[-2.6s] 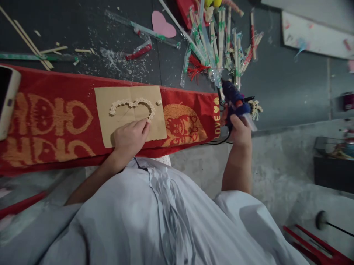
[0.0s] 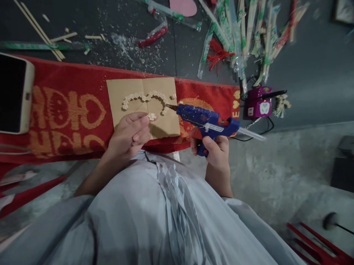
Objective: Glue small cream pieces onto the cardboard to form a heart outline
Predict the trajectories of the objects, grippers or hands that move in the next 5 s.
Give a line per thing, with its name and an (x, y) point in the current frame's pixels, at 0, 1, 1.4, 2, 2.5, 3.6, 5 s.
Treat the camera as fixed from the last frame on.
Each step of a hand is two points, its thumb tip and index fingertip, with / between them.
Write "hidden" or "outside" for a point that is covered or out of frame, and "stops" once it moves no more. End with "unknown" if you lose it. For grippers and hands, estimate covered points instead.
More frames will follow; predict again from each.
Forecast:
blue hot glue gun: (205, 121) (201, 128) (200, 129) (200, 130) (204, 125) (204, 101) (208, 125)
small cream piece: (152, 117) (158, 117) (159, 117) (159, 118) (159, 119) (174, 129) (157, 119)
left hand: (154, 118)/(152, 121) (156, 123)/(155, 117) (157, 123)/(158, 116) (157, 123)/(155, 118) (156, 126)/(155, 118) (170, 133)/(173, 127) (157, 121)/(154, 116)
right hand: (202, 138)/(188, 137) (201, 143)/(190, 145) (201, 145)/(189, 147) (201, 146)/(190, 147) (202, 142)/(189, 141) (174, 131)/(181, 117) (199, 139)/(192, 144)

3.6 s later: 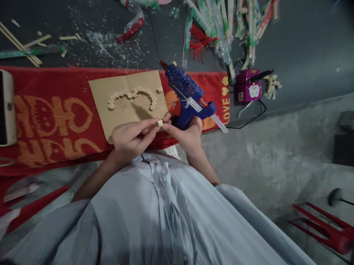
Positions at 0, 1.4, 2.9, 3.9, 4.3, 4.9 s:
blue hot glue gun: (185, 90) (195, 115) (188, 125) stops
small cream piece: (160, 123) (144, 116) stops
left hand: (157, 127)/(160, 121) (144, 117)/(141, 113) (144, 121)/(144, 113) stops
right hand: (159, 123)/(168, 110) (187, 129)/(182, 136) (182, 140)/(185, 147) (183, 139)/(184, 145) stops

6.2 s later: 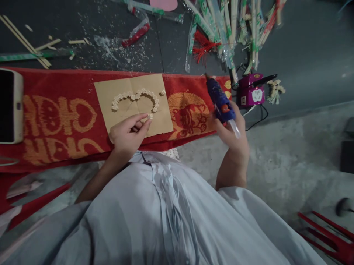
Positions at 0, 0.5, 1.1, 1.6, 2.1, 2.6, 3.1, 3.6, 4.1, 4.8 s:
blue hot glue gun: (220, 101) (204, 79) (204, 89) stops
right hand: (210, 117)/(215, 105) (188, 105)/(182, 99) (159, 107)/(152, 108) (156, 107)/(152, 109) stops

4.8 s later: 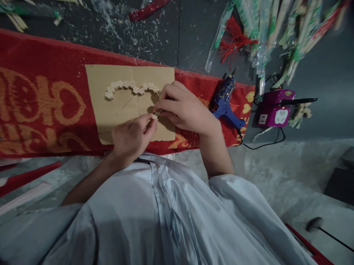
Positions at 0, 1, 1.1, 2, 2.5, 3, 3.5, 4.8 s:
left hand: (154, 120)/(149, 118) (154, 120)/(150, 120) (154, 120)/(150, 119) (154, 120)/(151, 120) (155, 122)/(152, 120) (136, 125)/(132, 115) (98, 112)/(99, 98) (107, 108)/(109, 102)
right hand: (158, 109)/(155, 112) (157, 109)/(154, 112) (157, 110)/(153, 112) (157, 108)/(154, 113) (159, 110)/(153, 113) (175, 108)/(164, 98) (151, 127)/(165, 103) (149, 121)/(160, 101)

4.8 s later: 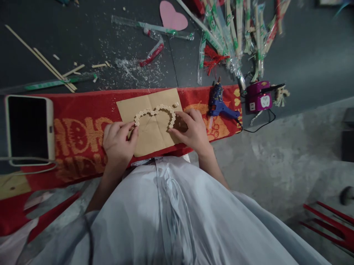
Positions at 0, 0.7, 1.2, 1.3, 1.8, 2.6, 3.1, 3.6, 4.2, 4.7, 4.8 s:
left hand: (136, 128)/(135, 123) (133, 130)/(131, 123) (122, 133)/(125, 127) (122, 134)/(125, 128) (119, 140)/(124, 134) (150, 156)/(147, 149) (148, 150)/(147, 146) (148, 146)/(148, 145) (142, 146)/(145, 145) (133, 146)/(139, 143) (129, 146)/(134, 142)
right hand: (168, 130)/(173, 113) (171, 132)/(176, 114) (184, 121)/(176, 112) (182, 121)/(173, 113) (169, 128)/(162, 124) (176, 145)/(173, 143) (175, 139)/(172, 138) (178, 137)/(181, 138) (179, 125)/(182, 130) (181, 123)/(174, 119) (176, 124)/(170, 120)

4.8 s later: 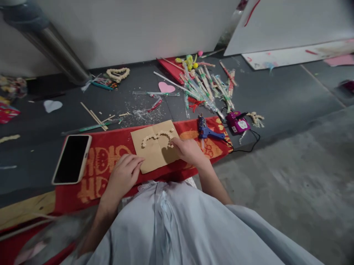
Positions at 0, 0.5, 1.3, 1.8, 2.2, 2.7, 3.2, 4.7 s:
pair of wooden chopsticks: hidden hidden hidden hidden hidden hidden (196, 56) (142, 124)
clear green-printed chopstick wrapper: hidden hidden hidden hidden hidden hidden (196, 56) (143, 127)
left hand: (140, 163)/(143, 161) (110, 141)/(113, 140) (95, 113)/(90, 116) (131, 110)/(130, 113) (131, 122)/(131, 125) (120, 129)/(119, 131) (125, 122)/(125, 124) (138, 109)/(141, 115)
right hand: (175, 146)/(171, 144) (169, 150)/(165, 149) (176, 144)/(173, 143) (211, 103)/(212, 104) (201, 93)/(199, 92) (197, 91)/(197, 88) (197, 69)/(196, 75) (145, 139)/(149, 148)

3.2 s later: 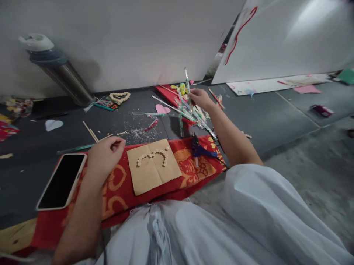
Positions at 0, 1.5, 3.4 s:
pair of wooden chopsticks: (188, 86) (139, 144) (95, 160)
clear green-printed chopstick wrapper: (188, 86) (141, 147) (182, 120)
left hand: (124, 142)/(124, 144) (137, 130)/(139, 135) (60, 146)/(72, 146)
right hand: (190, 96)/(189, 101) (141, 158)/(145, 168) (183, 120)/(183, 121)

